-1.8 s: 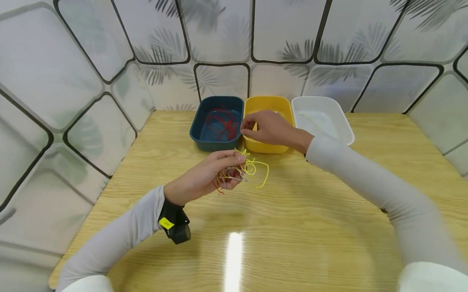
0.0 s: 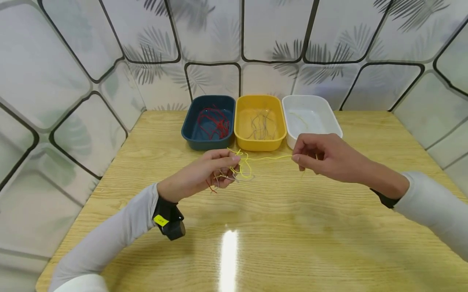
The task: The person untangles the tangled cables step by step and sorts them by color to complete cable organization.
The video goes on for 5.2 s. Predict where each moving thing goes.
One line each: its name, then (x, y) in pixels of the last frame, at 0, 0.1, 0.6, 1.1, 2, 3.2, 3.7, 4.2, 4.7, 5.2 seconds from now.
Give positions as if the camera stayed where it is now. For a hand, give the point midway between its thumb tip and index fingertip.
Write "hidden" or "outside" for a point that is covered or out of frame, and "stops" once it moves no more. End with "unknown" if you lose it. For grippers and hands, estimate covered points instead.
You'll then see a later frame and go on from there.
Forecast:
tangled bundle of cables: (232, 170) (232, 169) (221, 166) (228, 169) (238, 145) (242, 170) (240, 172) (234, 165) (229, 163) (227, 163)
yellow cable: (268, 158) (270, 158) (332, 141) (330, 122) hidden hidden hidden hidden hidden hidden
yellow cable: hidden hidden hidden hidden hidden (266, 153) (268, 157) (278, 147) (342, 106) (334, 105)
red cable: (212, 185) (211, 185) (204, 181) (210, 184) (227, 157) (227, 179) (224, 182) (219, 176) (215, 172) (213, 173)
left hand: (239, 163) (238, 163) (228, 157) (236, 160) (246, 138) (255, 159) (253, 163) (243, 154) (234, 153) (233, 153)
right hand: (294, 161) (299, 159) (332, 133) (332, 111) (301, 121) (277, 159) (284, 163) (311, 148) (351, 113) (338, 111)

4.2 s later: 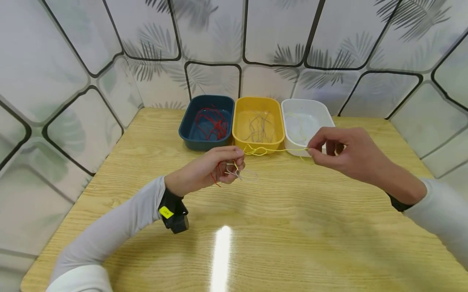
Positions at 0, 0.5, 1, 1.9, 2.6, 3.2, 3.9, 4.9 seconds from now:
yellow cable: (276, 151) (342, 112) (334, 111) (305, 134) stops
yellow cable: hidden (240, 154) (239, 156) (237, 149) (254, 153) (256, 164) (265, 162) (312, 130)
left hand: (241, 157) (231, 155) (230, 155) (230, 152) (243, 157) (248, 163) stops
right hand: (310, 154) (350, 120) (337, 117) (311, 130) (270, 148) (254, 161) (270, 162) (319, 130)

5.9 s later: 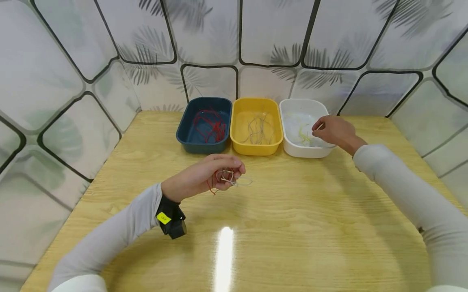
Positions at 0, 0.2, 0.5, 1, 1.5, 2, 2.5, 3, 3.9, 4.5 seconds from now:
tangled bundle of cables: (226, 177) (226, 177) (230, 177) (230, 177) (226, 182) (225, 184) (221, 184) (215, 180) (207, 183) (206, 181)
gray cable: (243, 182) (244, 182) (247, 180) (248, 178) (241, 181) (252, 178) (254, 173) (261, 158) (282, 121) (260, 125)
red cable: (212, 186) (212, 185) (215, 185) (216, 185) (212, 190) (211, 192) (206, 195) (205, 190) (196, 193) (195, 191)
left hand: (241, 167) (243, 167) (247, 167) (247, 163) (243, 171) (246, 175) (237, 180) (230, 172) (221, 176) (220, 175)
right hand: (312, 132) (310, 130) (287, 133) (245, 177) (245, 182) (261, 175) (275, 163) (284, 148) (290, 118) (269, 125)

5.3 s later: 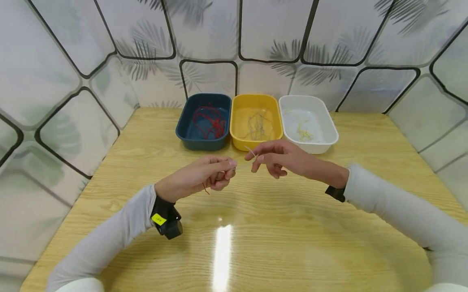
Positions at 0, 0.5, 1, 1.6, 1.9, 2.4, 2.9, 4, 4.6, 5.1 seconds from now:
tangled bundle of cables: (217, 176) (223, 180) (224, 184) (218, 181) hidden hidden hidden hidden hidden hidden
gray cable: (250, 154) (259, 163) (261, 175) (269, 168) (273, 151) (281, 128) (262, 127) stops
red cable: (206, 187) (212, 191) (213, 193) (207, 189) (211, 186) (207, 176) (205, 170) (223, 168) (232, 166) (244, 160)
left hand: (232, 170) (238, 174) (241, 179) (236, 175) (234, 174) (219, 165) (217, 157) (239, 153) (238, 158) (239, 168)
right hand: (252, 158) (260, 169) (278, 177) (305, 164) (309, 139) (308, 109) (270, 127) (240, 166) (249, 159) (269, 149)

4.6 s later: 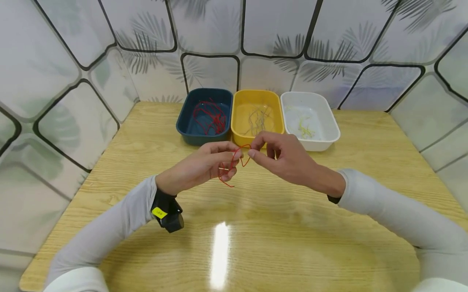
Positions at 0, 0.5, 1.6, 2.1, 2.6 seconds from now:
red cable: (233, 162) (245, 157) (227, 147) (208, 111) (219, 122)
left hand: (239, 154) (240, 164) (228, 145) (213, 105) (215, 107)
right hand: (251, 156) (271, 146) (295, 156) (307, 184) (309, 189)

